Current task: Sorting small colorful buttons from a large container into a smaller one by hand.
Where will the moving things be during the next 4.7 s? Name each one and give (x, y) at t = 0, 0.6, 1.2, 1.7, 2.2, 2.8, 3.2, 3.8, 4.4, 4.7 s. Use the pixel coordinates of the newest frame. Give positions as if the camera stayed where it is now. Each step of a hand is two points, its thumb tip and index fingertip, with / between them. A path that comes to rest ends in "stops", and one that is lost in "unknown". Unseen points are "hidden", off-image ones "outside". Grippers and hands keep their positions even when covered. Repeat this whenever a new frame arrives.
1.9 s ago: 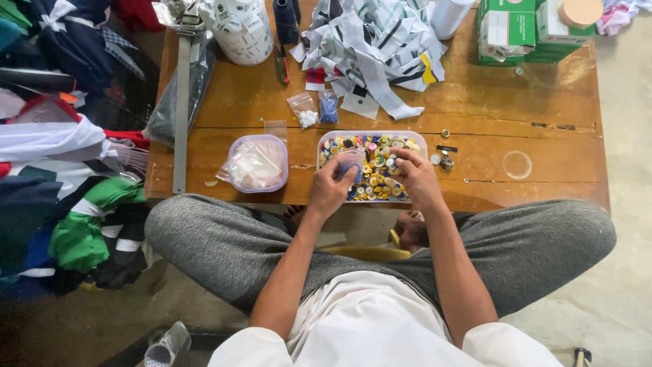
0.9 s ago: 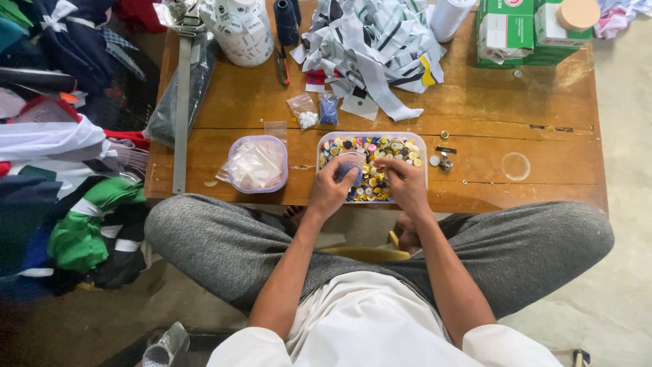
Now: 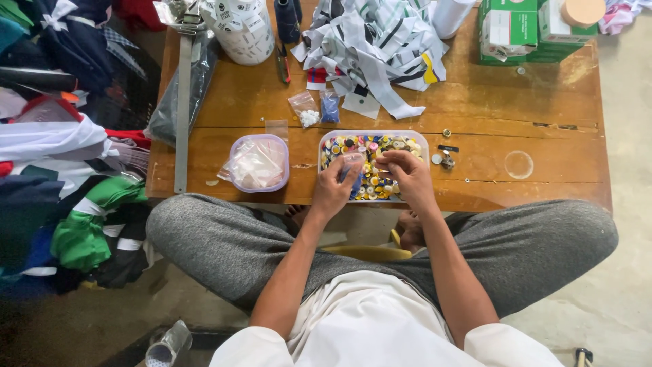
small clear bag of blue buttons: (351, 168) (353, 170) (360, 178) (355, 164) (356, 163) (366, 164) (364, 161) (361, 162) (363, 168) (364, 168)
left hand: (360, 166)/(360, 164) (365, 169)/(362, 163) (375, 181)/(374, 168) (367, 178)/(356, 160) (369, 176)/(355, 161) (375, 175)/(365, 163) (369, 165)/(364, 156) (367, 161)/(361, 153) (386, 173)/(364, 152) (381, 168)/(370, 155)
right hand: (390, 165)/(384, 153) (380, 164)/(383, 155) (373, 173)/(372, 166) (395, 157)/(393, 152) (377, 184)/(375, 162) (384, 170)/(385, 157) (403, 160)/(401, 148) (396, 166)/(399, 147) (386, 170)/(387, 161) (388, 170)/(386, 161)

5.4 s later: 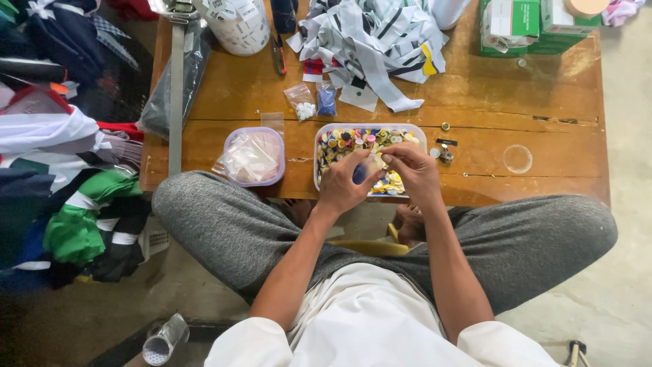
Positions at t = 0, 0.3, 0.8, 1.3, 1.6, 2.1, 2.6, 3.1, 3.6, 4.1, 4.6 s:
small clear bag of blue buttons: (365, 169) (366, 168) (356, 162) stops
left hand: (385, 175)/(372, 155) (386, 176)/(372, 158) (371, 161)/(361, 148) (369, 161)/(355, 147) (369, 160)/(356, 148) (368, 159)/(357, 148) (368, 161)/(359, 149) stops
right hand: (384, 157)/(384, 150) (382, 158)/(379, 151) (379, 156)/(377, 144) (360, 178)/(362, 163) (373, 157)/(368, 145) (392, 161)/(381, 136) (386, 162)/(376, 134) (392, 151)/(383, 128) (391, 156)/(384, 139) (389, 153)/(392, 134) (392, 145)/(386, 145)

